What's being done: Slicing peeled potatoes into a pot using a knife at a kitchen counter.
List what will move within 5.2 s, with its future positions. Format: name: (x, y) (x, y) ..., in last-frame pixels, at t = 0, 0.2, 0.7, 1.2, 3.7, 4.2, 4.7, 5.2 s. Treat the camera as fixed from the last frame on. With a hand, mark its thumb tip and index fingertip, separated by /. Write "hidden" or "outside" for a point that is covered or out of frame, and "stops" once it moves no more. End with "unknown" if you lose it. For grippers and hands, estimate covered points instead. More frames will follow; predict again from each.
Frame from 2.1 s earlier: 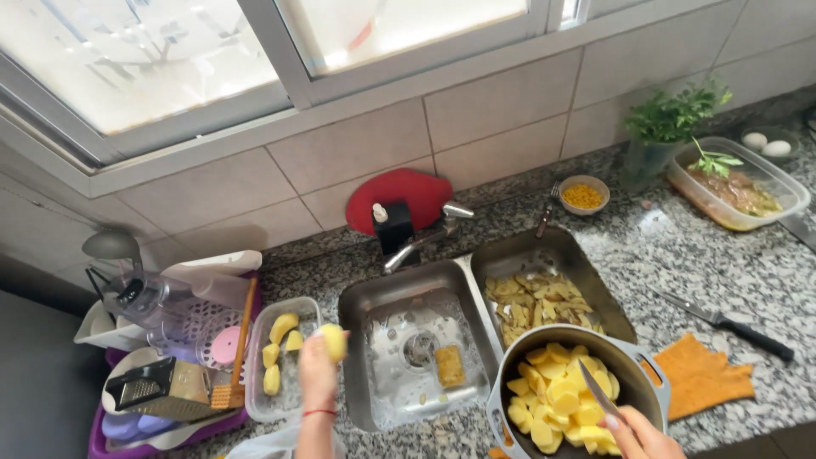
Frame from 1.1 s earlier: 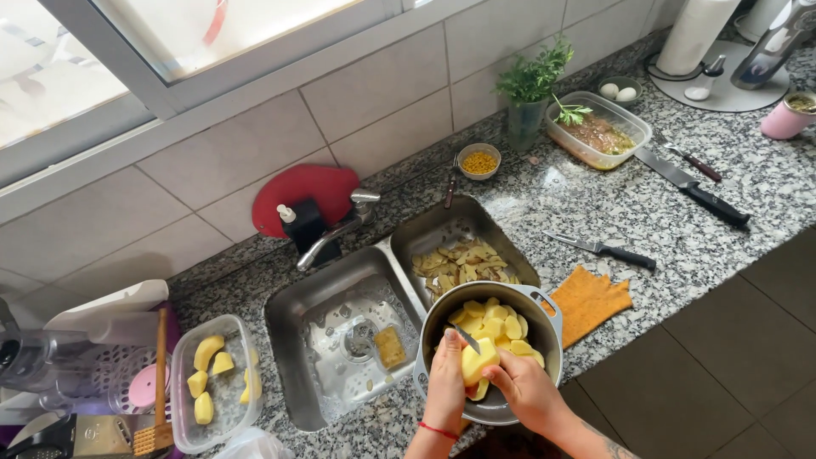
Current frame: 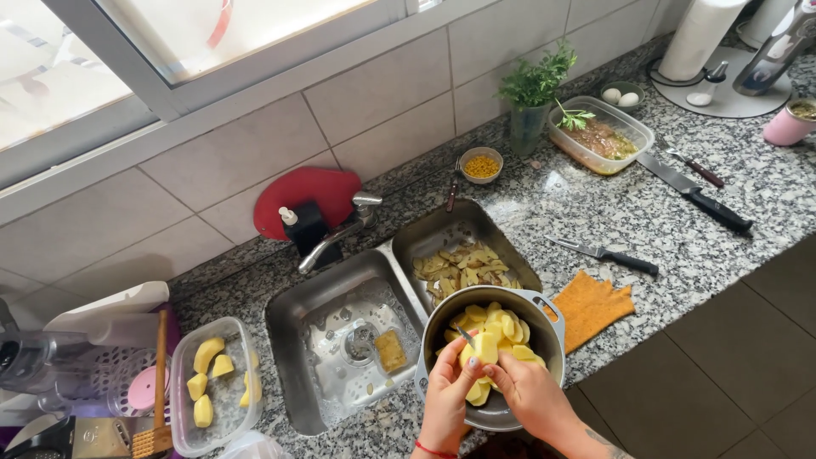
small serrated paring knife: (468, 339) (465, 344) (493, 339) (474, 347) hidden hidden hidden (500, 343)
long peeled potato wedge: (250, 389) (250, 389) (250, 389) (250, 389) (250, 389) (250, 389) (237, 360) (457, 352)
left hand: (477, 358)/(472, 334) (477, 358)/(470, 334) (482, 366)/(480, 338) (484, 359)/(479, 335) (353, 356)/(355, 342) (243, 396)/(243, 400) (249, 368)/(238, 359) (456, 364)/(451, 343)
right hand: (487, 366)/(497, 381) (487, 365)/(505, 390) (481, 380)/(518, 375) (491, 370)/(489, 374) unknown

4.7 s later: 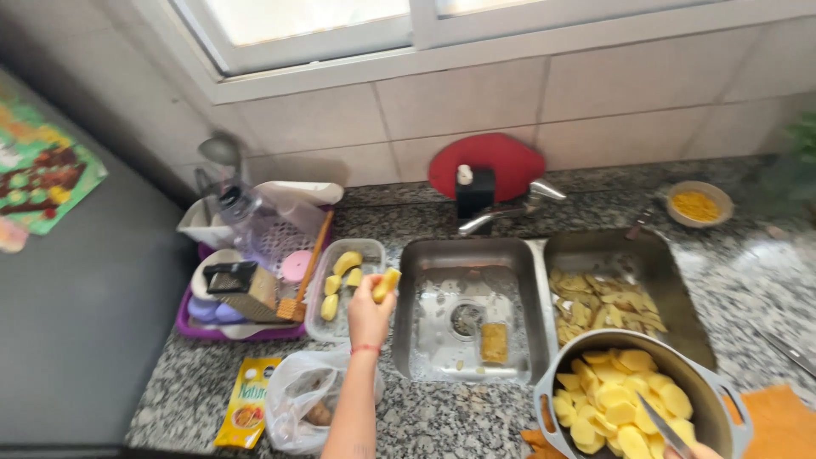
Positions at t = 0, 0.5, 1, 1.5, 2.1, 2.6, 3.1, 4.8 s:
small serrated paring knife: hidden (670, 415) (651, 398) (634, 393) (634, 389) (639, 399) (620, 390) (643, 396)
long peeled potato wedge: (385, 284) (617, 395) (643, 419) (631, 418) (631, 414) (624, 408) (632, 418) hidden
triangular peeled potato chunk: (353, 277) (353, 277) (353, 277) (353, 277) (353, 277) (353, 277) (353, 277) (428, 275)
left hand: (392, 295)/(386, 284) (611, 407)/(611, 382) (638, 417)/(636, 400) (630, 418)/(623, 401) (630, 416)/(624, 399) (624, 409)/(618, 394) (631, 414)/(623, 404) (429, 274)/(431, 262)

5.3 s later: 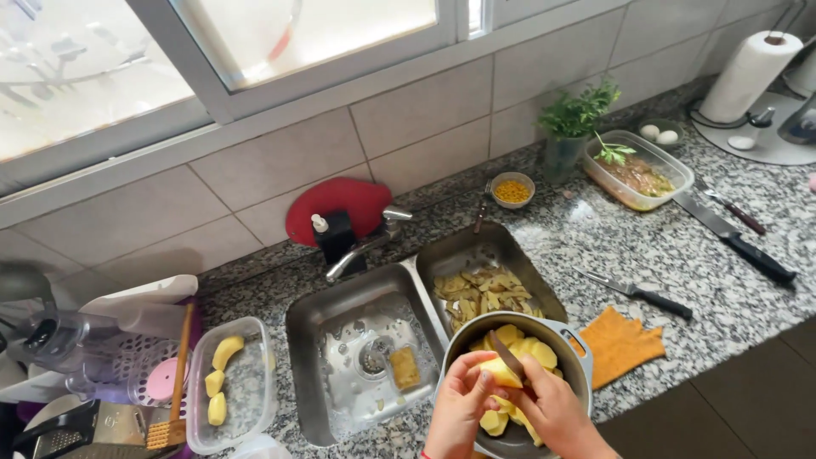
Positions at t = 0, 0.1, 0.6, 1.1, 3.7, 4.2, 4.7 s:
small serrated paring knife: (509, 358) (516, 356) (517, 353) (510, 369) hidden hidden (527, 380)
triangular peeled potato chunk: (498, 372) (511, 374) (530, 382) (536, 380) hidden hidden hidden
curved peeled potato piece: (226, 349) (226, 349) (226, 349) (226, 349) hidden hidden (330, 345)
left hand: (490, 371)/(494, 358) (502, 378)/(497, 361) (517, 392)/(511, 361) (521, 388)/(510, 367) (250, 368)/(242, 361) (254, 379)/(245, 375) (324, 353)/(324, 339)
right hand: (506, 385)/(513, 382) (510, 389)/(529, 390) (519, 396)/(528, 397) (527, 393)/(526, 414) unknown

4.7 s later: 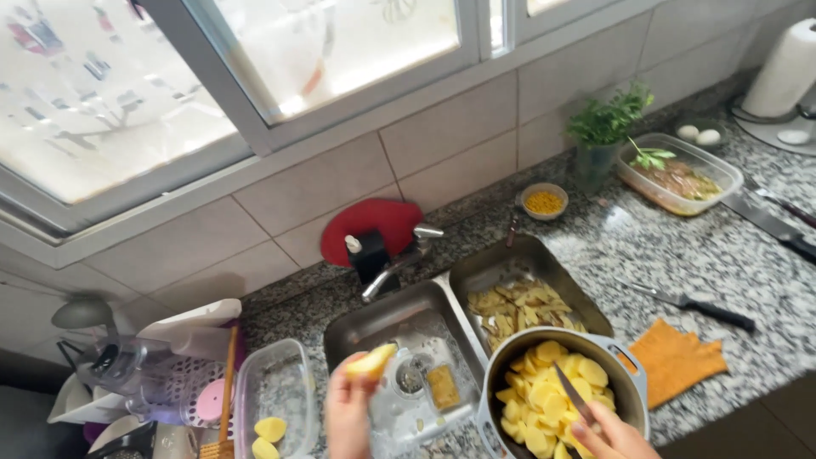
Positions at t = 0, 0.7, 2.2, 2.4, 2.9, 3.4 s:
small serrated paring knife: (575, 397) (578, 373) (575, 379) (569, 372) (547, 379) (568, 372)
curved peeled potato piece: (370, 362) (580, 405) (579, 407) (580, 409) (577, 403) (591, 405)
left hand: (363, 371)/(363, 356) (548, 407)/(553, 397) (549, 408)/(553, 392) (553, 411)/(555, 396) (555, 408)/(550, 395) (566, 406)/(564, 392)

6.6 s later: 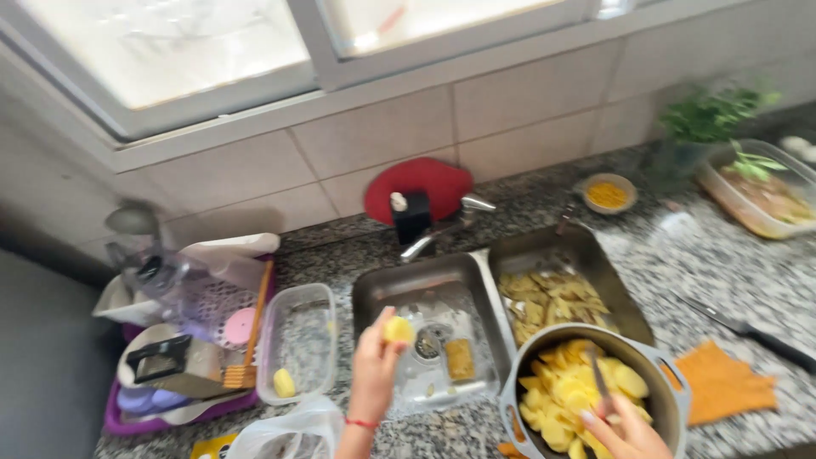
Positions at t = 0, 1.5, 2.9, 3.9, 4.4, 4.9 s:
small serrated paring knife: (600, 384) (590, 379) hidden (604, 393) (626, 391) (594, 375)
small peeled potato chunk: (398, 331) (639, 418) hidden hidden hidden hidden
thin peeled potato sliver: (333, 328) (333, 328) (333, 328) (333, 328) (324, 345) (416, 343)
left hand: (397, 342)/(388, 309) (605, 413)/(599, 395) (621, 383)/(612, 357) (312, 361)/(316, 340) (324, 350)/(320, 344) (409, 348)/(412, 333)
right hand: (585, 416)/(602, 424) (608, 426)/(611, 445) (685, 419)/(651, 440) (613, 435)/(614, 401) (682, 387)/(672, 383) (594, 408)/(592, 400)

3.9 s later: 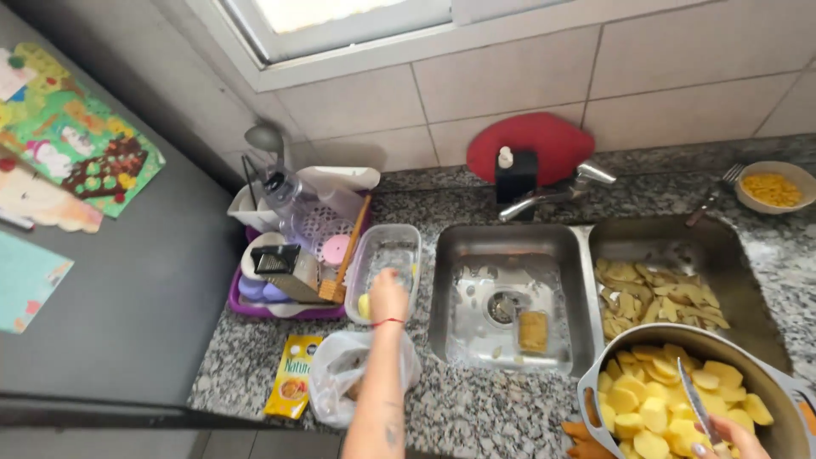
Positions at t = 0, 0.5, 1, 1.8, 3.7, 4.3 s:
small serrated paring knife: (696, 402) (721, 410) (689, 379) (692, 376) hidden (693, 367)
oval peeled potato chunk: (365, 305) (365, 305) (365, 305) (365, 305) (422, 265) (685, 391)
thin peeled potato sliver: (414, 270) (406, 279) (501, 293) (696, 398) hidden hidden
left hand: (397, 288)/(402, 271) (405, 284)/(402, 278) (494, 296)/(499, 283) (696, 395)/(692, 376) (425, 272)/(421, 256) (688, 394)/(690, 367)
right hand: (694, 444)/(706, 413) (801, 425)/(787, 419) (680, 411)/(678, 405) (679, 409)/(712, 432) unknown

